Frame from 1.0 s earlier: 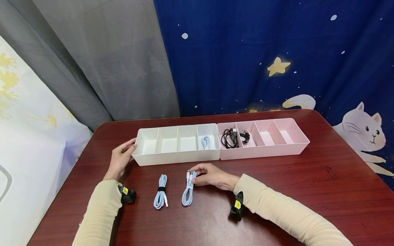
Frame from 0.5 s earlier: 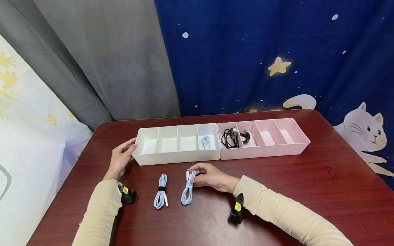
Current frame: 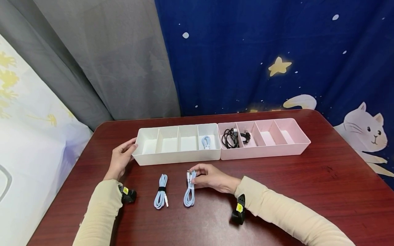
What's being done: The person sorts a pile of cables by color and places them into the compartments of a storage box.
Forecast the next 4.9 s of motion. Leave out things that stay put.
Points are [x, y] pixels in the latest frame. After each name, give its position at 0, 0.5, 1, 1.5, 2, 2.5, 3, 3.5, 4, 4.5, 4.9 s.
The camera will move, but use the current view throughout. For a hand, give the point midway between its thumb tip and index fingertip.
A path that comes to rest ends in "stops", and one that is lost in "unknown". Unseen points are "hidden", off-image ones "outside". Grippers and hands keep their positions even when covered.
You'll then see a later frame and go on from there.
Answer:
light blue coiled cable: [190, 189] [193, 187] [196, 185] [197, 180] [197, 176] [198, 170] [197, 164] [195, 159] [193, 152] [192, 145] [190, 141]
right hand: [187, 178] [187, 176] [188, 174] [189, 170] [189, 165] [190, 159] [188, 155] [186, 148] [185, 141] [184, 135] [183, 130]

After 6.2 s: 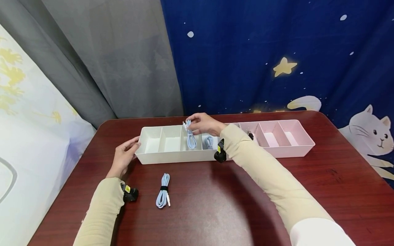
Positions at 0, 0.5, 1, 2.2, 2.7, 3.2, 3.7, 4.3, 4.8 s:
light blue coiled cable: [190, 135] [190, 138] [188, 139] [186, 141] [186, 141] [186, 140] [186, 140] [186, 141] [189, 144]
right hand: [184, 125] [183, 129] [182, 132] [179, 136] stops

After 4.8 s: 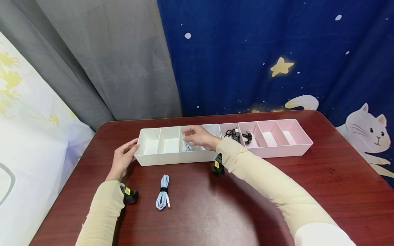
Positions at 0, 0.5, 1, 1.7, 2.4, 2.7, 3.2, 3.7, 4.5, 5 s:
right hand: [179, 137] [181, 139] [182, 144] [176, 159] [171, 170] [168, 175] [165, 180] [163, 180] [162, 182] [160, 181]

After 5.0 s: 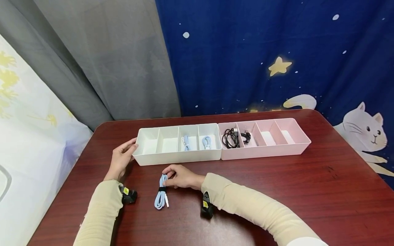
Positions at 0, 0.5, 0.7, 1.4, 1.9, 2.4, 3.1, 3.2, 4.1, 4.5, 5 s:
light blue coiled cable with black strap: [162, 191] [162, 191] [162, 192] [163, 191] [165, 191] [166, 191] [168, 192] [169, 192] [170, 188] [171, 179] [172, 169]
right hand: [159, 181] [158, 180] [158, 180] [159, 180] [160, 179] [162, 179] [163, 180] [164, 180] [163, 175] [164, 166] [164, 156]

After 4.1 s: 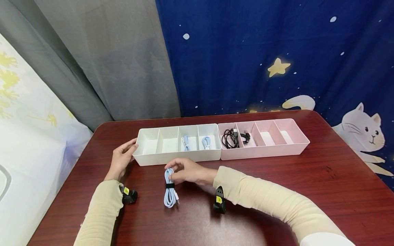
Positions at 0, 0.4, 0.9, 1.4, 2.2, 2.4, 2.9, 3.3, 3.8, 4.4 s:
light blue coiled cable with black strap: [171, 187] [171, 178] [172, 169] [172, 160] [169, 145] [169, 142] [167, 138] [167, 136] [167, 138] [166, 142]
right hand: [163, 174] [164, 165] [165, 156] [164, 147] [163, 134] [163, 131] [162, 127] [163, 125] [162, 127] [160, 133]

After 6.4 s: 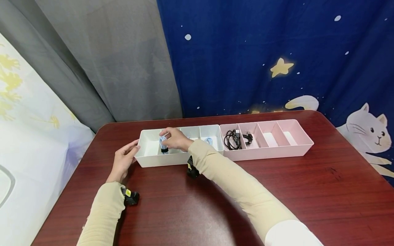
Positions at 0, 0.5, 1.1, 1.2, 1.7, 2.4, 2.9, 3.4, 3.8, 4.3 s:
right hand: [157, 140] [158, 140] [157, 140] [157, 140] [157, 141] [160, 143] [165, 146] [175, 151] [187, 152] [202, 153]

